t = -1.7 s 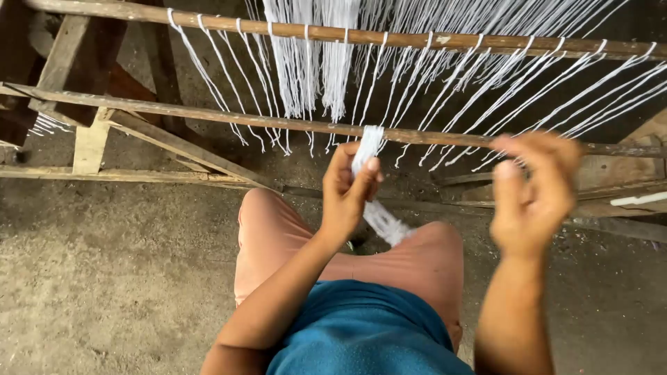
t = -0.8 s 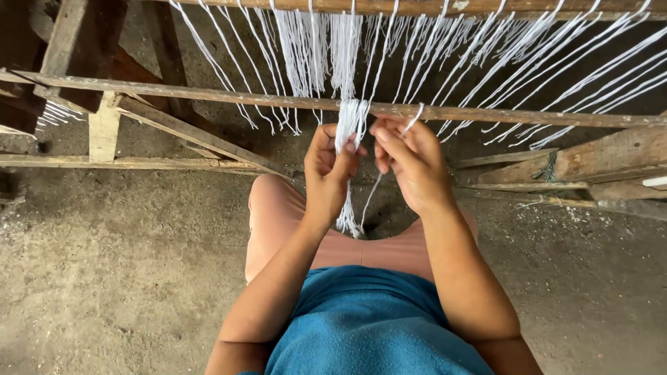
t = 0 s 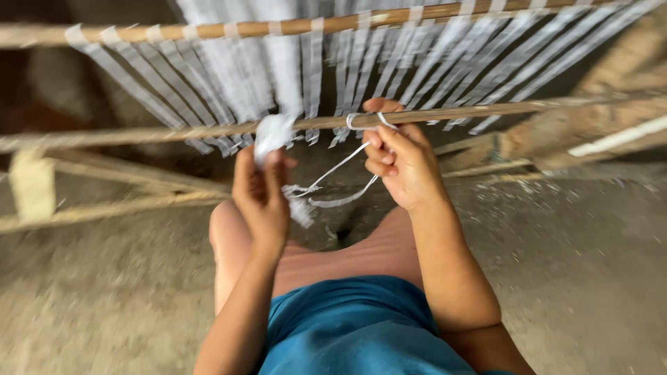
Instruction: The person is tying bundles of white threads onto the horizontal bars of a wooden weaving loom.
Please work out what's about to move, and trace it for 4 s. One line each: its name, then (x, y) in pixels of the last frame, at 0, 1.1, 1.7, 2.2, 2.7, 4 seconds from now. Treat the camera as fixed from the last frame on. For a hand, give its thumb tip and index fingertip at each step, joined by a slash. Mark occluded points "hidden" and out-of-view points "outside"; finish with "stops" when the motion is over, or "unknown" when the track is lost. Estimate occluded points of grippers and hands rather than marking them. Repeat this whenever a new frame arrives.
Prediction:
bundle of white threads: (273, 138) (274, 147) (288, 131) (266, 138) (260, 142) (275, 137)
left hand: (273, 155)/(275, 150) (286, 164)/(279, 163) (300, 153)/(296, 142) (276, 150)/(282, 166) (271, 157)/(271, 173) (276, 155)/(279, 153)
right hand: (377, 125)/(370, 108) (577, 129)/(540, 136) (414, 134)/(406, 150) (481, 141)/(495, 116) (619, 107)/(604, 117) (299, 145)/(295, 146)

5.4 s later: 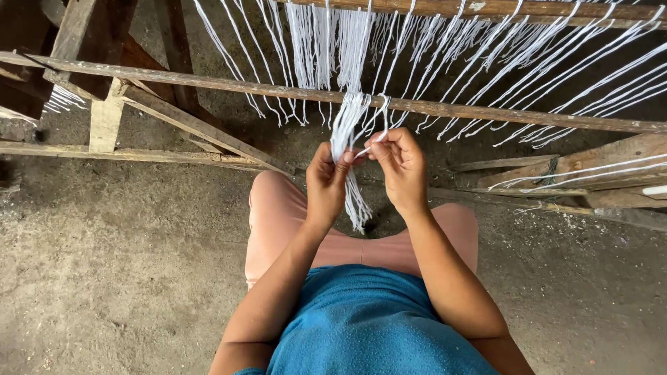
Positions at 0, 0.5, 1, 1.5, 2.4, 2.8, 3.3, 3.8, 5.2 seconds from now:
bundle of white threads: (347, 127) (346, 125) (345, 124) (345, 116) (322, 113) (336, 114) (341, 112) (341, 112) (343, 123)
left hand: (351, 152)/(352, 152) (355, 153)/(356, 157) (360, 158)/(358, 159) (371, 145)/(370, 124) (335, 123)/(345, 131) (333, 129)/(339, 127) (336, 132)/(343, 128) (337, 133)/(346, 130) (359, 152)/(361, 155)
right hand: (373, 143)/(375, 141) (388, 170)/(376, 179) (394, 166)/(394, 170) (391, 120)/(371, 113) outside/(624, 145) (478, 169)/(462, 178) (364, 126)/(355, 119) (350, 116)/(350, 111) (361, 141)/(363, 132)

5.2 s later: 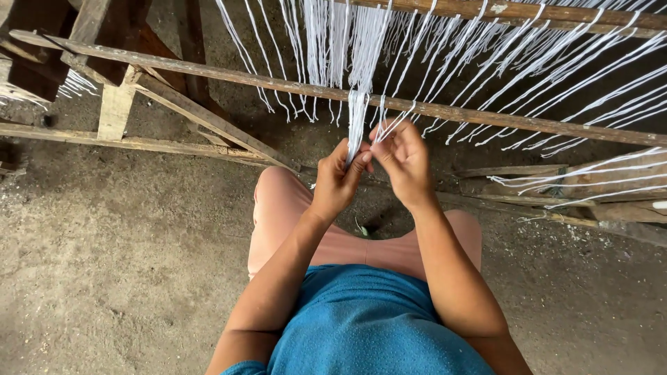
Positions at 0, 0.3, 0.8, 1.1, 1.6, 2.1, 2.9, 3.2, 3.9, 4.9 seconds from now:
bundle of white threads: (356, 123) (353, 122) (348, 116) (348, 118) (335, 120) (329, 125) (353, 115) stops
left hand: (371, 152)/(372, 156) (359, 148)/(363, 149) (347, 139)/(350, 141) (344, 148)/(351, 149) (342, 142)/(355, 146) (332, 151)/(343, 153) (343, 142)/(351, 136) (341, 139)/(350, 133) (340, 141)/(347, 133) (347, 134)/(354, 136)
right hand: (374, 141)/(376, 133) (377, 142)/(373, 146) (431, 130)/(423, 136) (403, 121)/(373, 106) (565, 143)/(532, 151) (524, 165)/(480, 169) (357, 125)/(357, 116) (414, 123)/(412, 105) (370, 109)/(368, 105) (352, 123)/(355, 118)

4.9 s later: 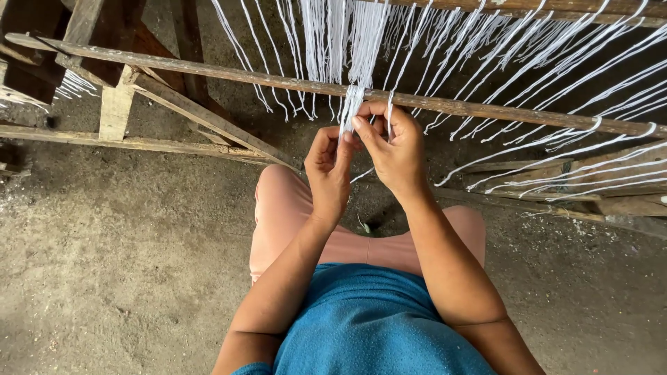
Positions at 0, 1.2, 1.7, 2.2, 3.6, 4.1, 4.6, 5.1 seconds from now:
bundle of white threads: (351, 109) (347, 106) (330, 98) (326, 100) (332, 106) (325, 105) (330, 106) (303, 94)
left hand: (349, 132)/(356, 133) (338, 96)/(345, 99) (327, 108)/(329, 103) (324, 108)/(328, 106) (327, 131)/(336, 128) (316, 127)/(326, 126) (326, 133)/(334, 132) (302, 107)/(310, 107)
right hand: (354, 119)/(356, 114) (390, 104)/(388, 99) (438, 114)/(407, 115) (520, 116)/(478, 124) (352, 128)/(346, 117) (373, 118)/(370, 111) (335, 114)/(334, 101) (385, 105)/(376, 110)

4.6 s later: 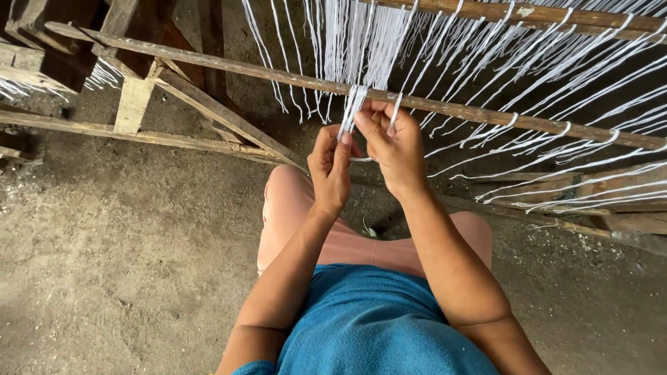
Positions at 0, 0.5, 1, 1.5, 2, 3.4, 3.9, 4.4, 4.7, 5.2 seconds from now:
bundle of white threads: (352, 108) (326, 96) (329, 96) (329, 101) (333, 102) (284, 91) stops
left hand: (347, 134)/(355, 133) (325, 108)/(333, 108) (327, 113)/(336, 113) (328, 115)/(334, 116) (318, 119)/(326, 115) (288, 106)/(298, 110) (288, 102)/(293, 97) (290, 104)/(295, 99) (292, 106)/(297, 99) (289, 112)/(297, 111)
right hand: (357, 116)/(357, 104) (407, 109)/(398, 114) (463, 112)/(419, 117) (376, 164)/(373, 181) (339, 134)/(333, 131) (361, 99)/(338, 102) (387, 92)/(342, 106) (346, 93)/(322, 113) (381, 93)/(337, 113) (338, 207)/(345, 208)

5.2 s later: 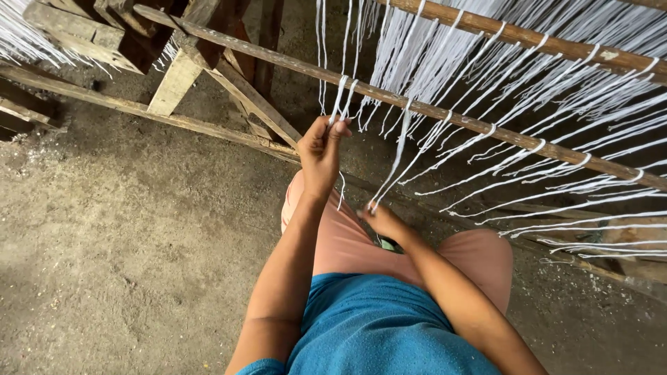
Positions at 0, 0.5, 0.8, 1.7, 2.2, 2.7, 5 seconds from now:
bundle of white threads: (342, 102) (336, 103) (311, 87) (316, 95) (285, 74) (282, 74) (333, 53)
thin wooden rod: (406, 103) (406, 103) (406, 103) (406, 103) (406, 103) (406, 103) (498, 45)
left hand: (342, 121)/(349, 121) (319, 122)/(323, 115) (292, 101)/(296, 99) (300, 116)/(305, 116) (264, 91)/(273, 92) (267, 91)/(275, 92) outside
right hand: (361, 217)/(367, 218) (337, 110)/(339, 101) (368, 120)/(354, 119) (316, 127)/(312, 127) (344, 118)/(332, 116) (335, 125)/(324, 125) unknown

